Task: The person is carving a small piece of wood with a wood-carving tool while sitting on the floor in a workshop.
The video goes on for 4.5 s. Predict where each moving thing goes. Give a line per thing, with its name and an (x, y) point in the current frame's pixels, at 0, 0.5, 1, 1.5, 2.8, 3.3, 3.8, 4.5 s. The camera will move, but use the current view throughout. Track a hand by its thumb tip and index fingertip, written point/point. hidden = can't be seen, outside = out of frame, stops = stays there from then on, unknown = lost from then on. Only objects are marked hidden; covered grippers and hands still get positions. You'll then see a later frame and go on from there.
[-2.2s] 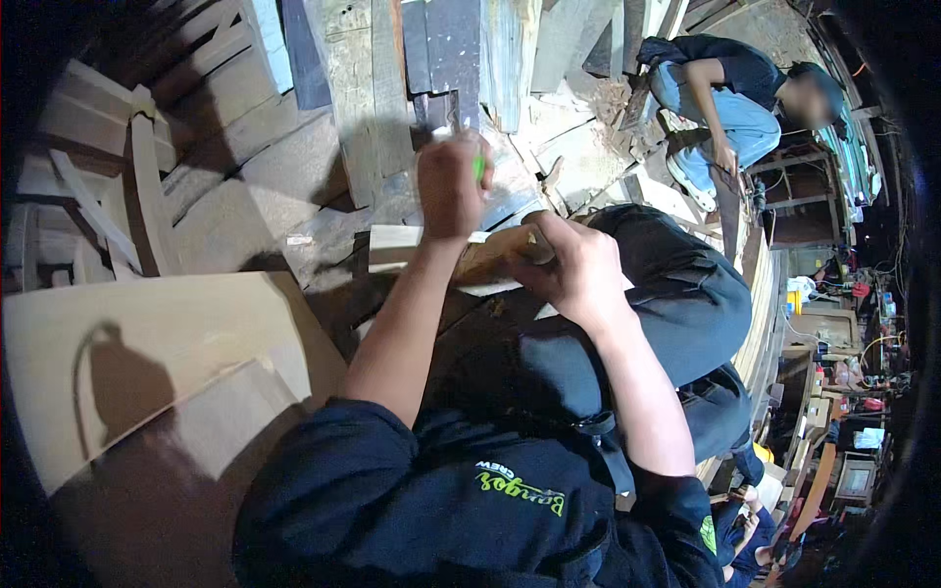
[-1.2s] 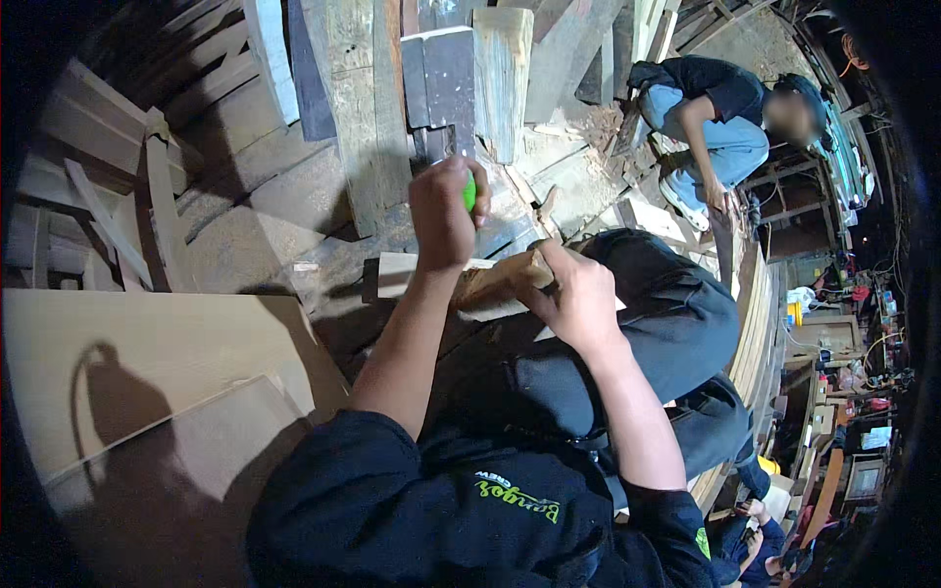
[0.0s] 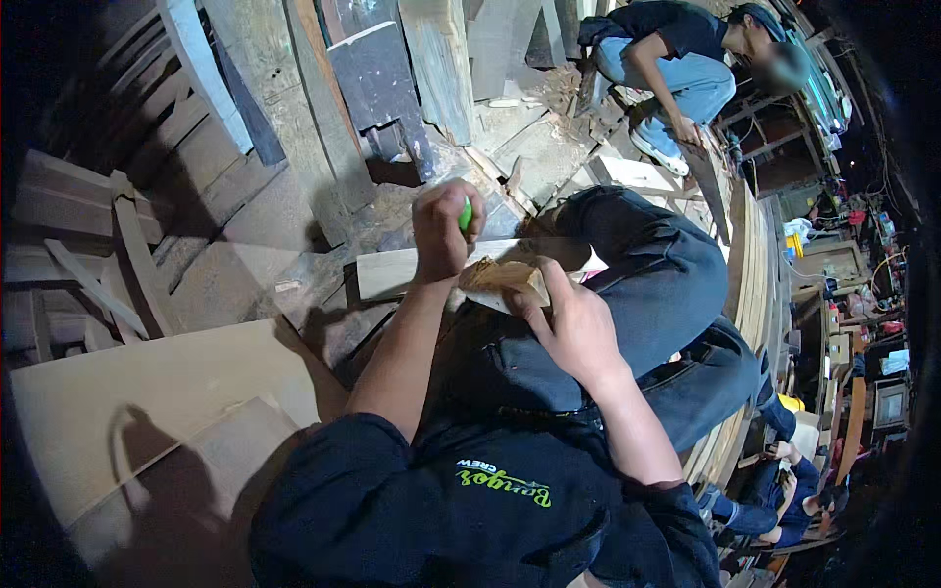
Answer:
green-handled chisel: (465, 218) (457, 226) (399, 213) (360, 210) (441, 201) (465, 212) (492, 220) (484, 219)
small wooden block: (503, 282) (502, 297) (456, 289) (445, 283) (523, 248) (526, 247) (518, 257) (520, 268)
left hand: (451, 184)/(476, 215) (436, 182)/(468, 215) (340, 170)/(386, 195) (255, 178)/(317, 185) (398, 143)/(426, 150) (432, 159)/(453, 171) (473, 169)/(486, 185) (461, 161)/(477, 179)
right hand: (530, 298)/(547, 267) (518, 344)/(512, 304) (478, 347)/(479, 305) (484, 360)/(462, 321) (547, 224)/(540, 183) (538, 231)/(535, 204) (520, 251)/(516, 226) (524, 258)/(526, 230)

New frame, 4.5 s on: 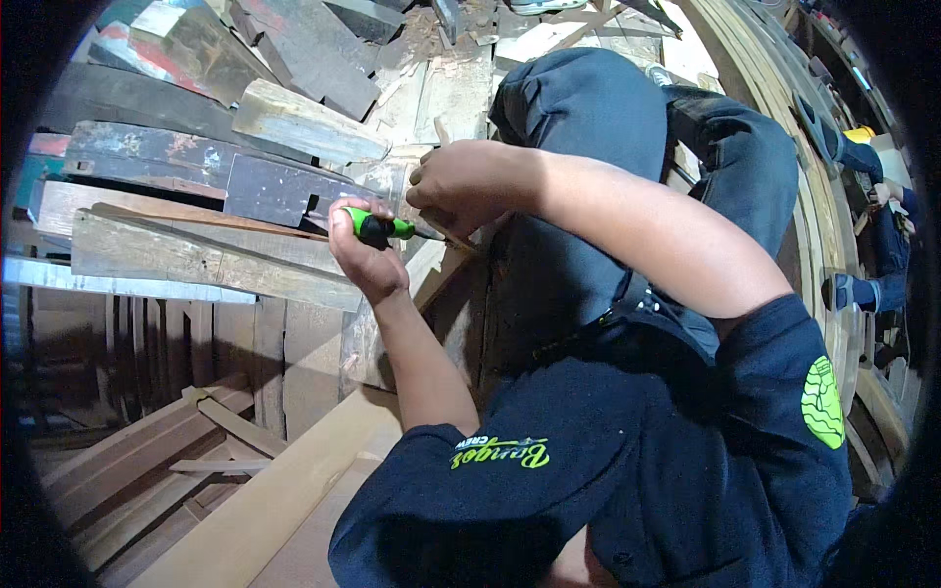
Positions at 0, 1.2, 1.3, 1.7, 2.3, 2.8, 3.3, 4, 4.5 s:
small wooden block: (462, 229) (472, 219) (470, 221) (474, 221) (475, 217) stops
left hand: (332, 213)/(358, 208) (329, 211)/(360, 206) (310, 231)/(348, 220) (315, 234)/(348, 224) (345, 216)/(369, 209) (316, 230)/(349, 221) (349, 217)/(378, 212) (309, 242)/(345, 231) (330, 232)/(361, 224)

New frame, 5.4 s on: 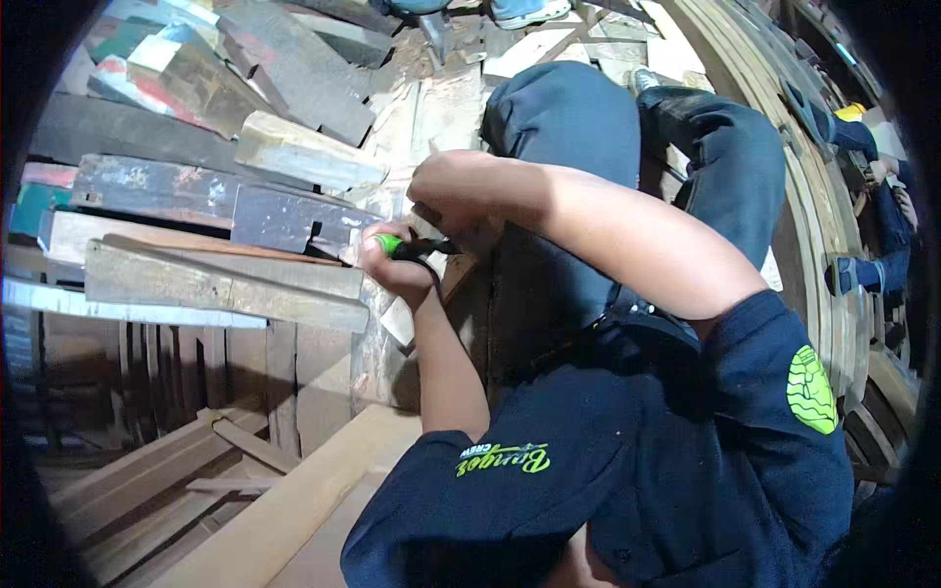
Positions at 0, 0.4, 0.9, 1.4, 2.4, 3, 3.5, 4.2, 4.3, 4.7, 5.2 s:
green-handled chisel: (412, 247) (394, 242) (392, 239) (399, 228) (383, 236) (394, 229) (401, 216) (408, 214) stops
small wooden block: (470, 232) (466, 227) (473, 220) (477, 217) (453, 218) (453, 208) (449, 210) (452, 202) (457, 210) (458, 207) (456, 195)
left hand: (357, 237)/(387, 228) (331, 242)/(360, 231) (331, 242)/(362, 228) (342, 231)/(377, 215) (327, 239)/(361, 221) (342, 217)/(377, 205) (355, 210)/(393, 199) (367, 201)/(401, 193) stops
right hand: (448, 220)/(440, 206) (445, 217)/(437, 203) (448, 208)/(439, 194) (456, 212)/(450, 200) (454, 209)/(446, 188) (464, 201)/(443, 176) (462, 200)/(441, 174) (463, 195)/(438, 167) (461, 194)/(436, 166) (464, 194)/(445, 167) (465, 186)/(443, 159)

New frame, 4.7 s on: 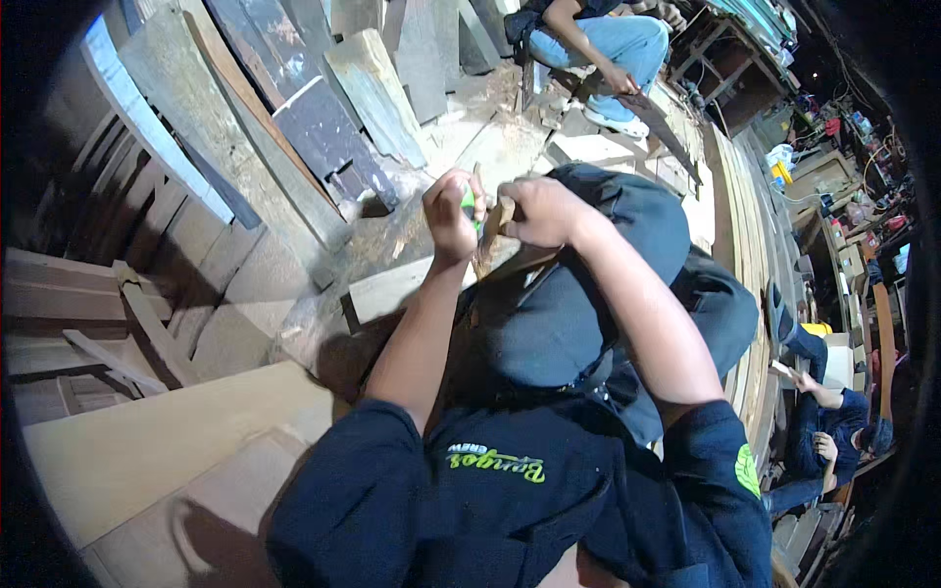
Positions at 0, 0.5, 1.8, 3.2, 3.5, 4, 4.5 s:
small wooden block: (496, 235) (499, 225) (499, 226) (506, 226) stops
left hand: (448, 178)/(476, 191) (449, 178)/(479, 193) (432, 195)/(460, 204) (418, 180)/(453, 190) (427, 170)/(463, 181) (427, 184)/(460, 191) (423, 170)/(462, 179)
right hand: (510, 229)/(506, 197) (514, 223)/(507, 190) (510, 218)/(512, 188) (520, 216)/(519, 185) (518, 214)/(517, 181) stops

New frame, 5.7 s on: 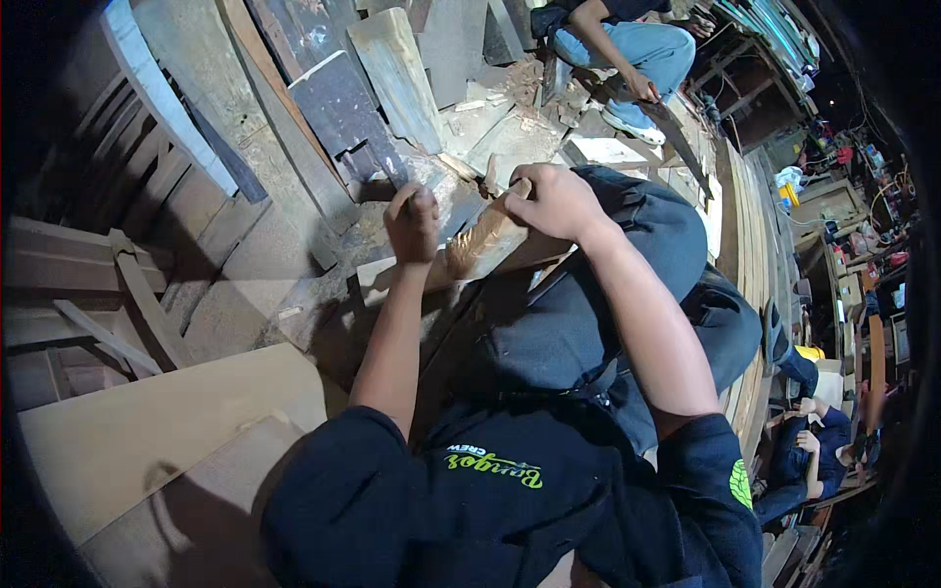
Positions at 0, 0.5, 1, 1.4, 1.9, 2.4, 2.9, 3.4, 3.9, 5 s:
green-handled chisel: (421, 206) (431, 202) (451, 216) (402, 211) (474, 227) (470, 220) (479, 233) (480, 231) (416, 223) (456, 232)
small wooden block: (485, 235) (495, 249) (496, 258) (482, 271) (502, 279) (501, 275) (506, 278) (505, 276) (476, 278) (491, 247)
left hand: (425, 187)/(434, 202) (450, 192)/(442, 199) (473, 209)/(463, 212) (406, 185)/(416, 200) (490, 223)/(490, 234) (481, 209)/(493, 222) (488, 225)/(497, 238) (487, 222)/(495, 237) (384, 186)/(420, 205) (445, 192)/(449, 202)
right hand: (511, 202)/(522, 182) (532, 254)/(537, 223) (521, 278)/(541, 260) (511, 297)/(535, 257) (517, 298)/(543, 285) (522, 285)/(543, 263) (518, 291)/(538, 262) (521, 287)/(542, 259) (522, 289)/(528, 259) (492, 226)/(493, 196)

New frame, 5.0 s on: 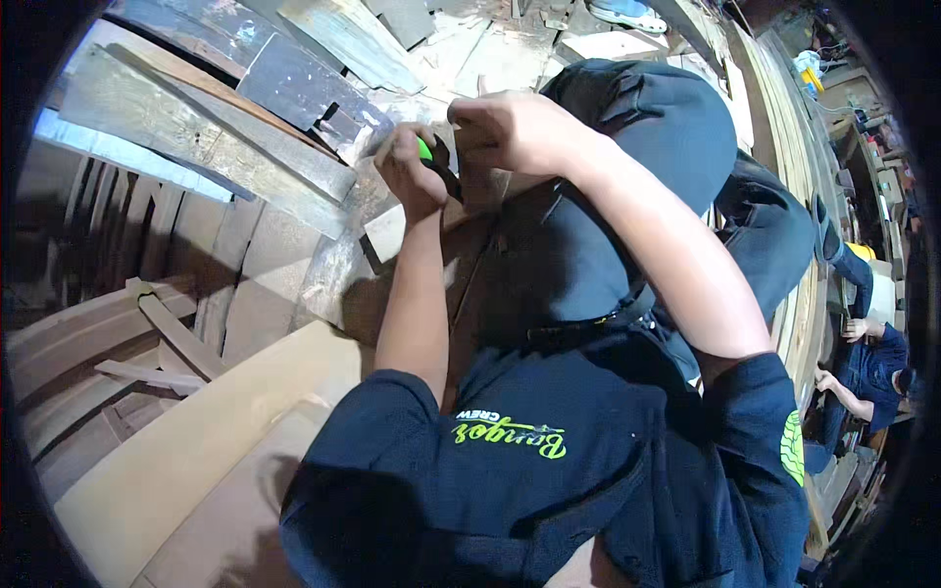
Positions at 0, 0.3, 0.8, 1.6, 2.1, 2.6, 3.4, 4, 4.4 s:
green-handled chisel: (435, 165) (423, 159) (429, 158) (424, 163) (398, 171) (431, 160) (398, 185) (410, 176) (371, 174)
small wooden block: (479, 171) (480, 160) (480, 158) (479, 156) (486, 159) (482, 148) (487, 154) (494, 149) (493, 146)
left hand: (406, 128)/(422, 135) (367, 134)/(408, 138) (392, 129)/(425, 135) (379, 136)/(421, 143) (348, 150)/(395, 145) (384, 151)/(425, 143) (315, 177)/(360, 167) (354, 162)/(397, 156) (311, 171)/(365, 162)
right hand: (475, 148)/(466, 115) (475, 145)/(465, 111) (475, 138)/(460, 106) (475, 135)/(464, 99) (478, 137)/(468, 96) (471, 132)/(464, 94) (484, 134)/(474, 98) (490, 132)/(485, 97) (493, 129)/(482, 91)

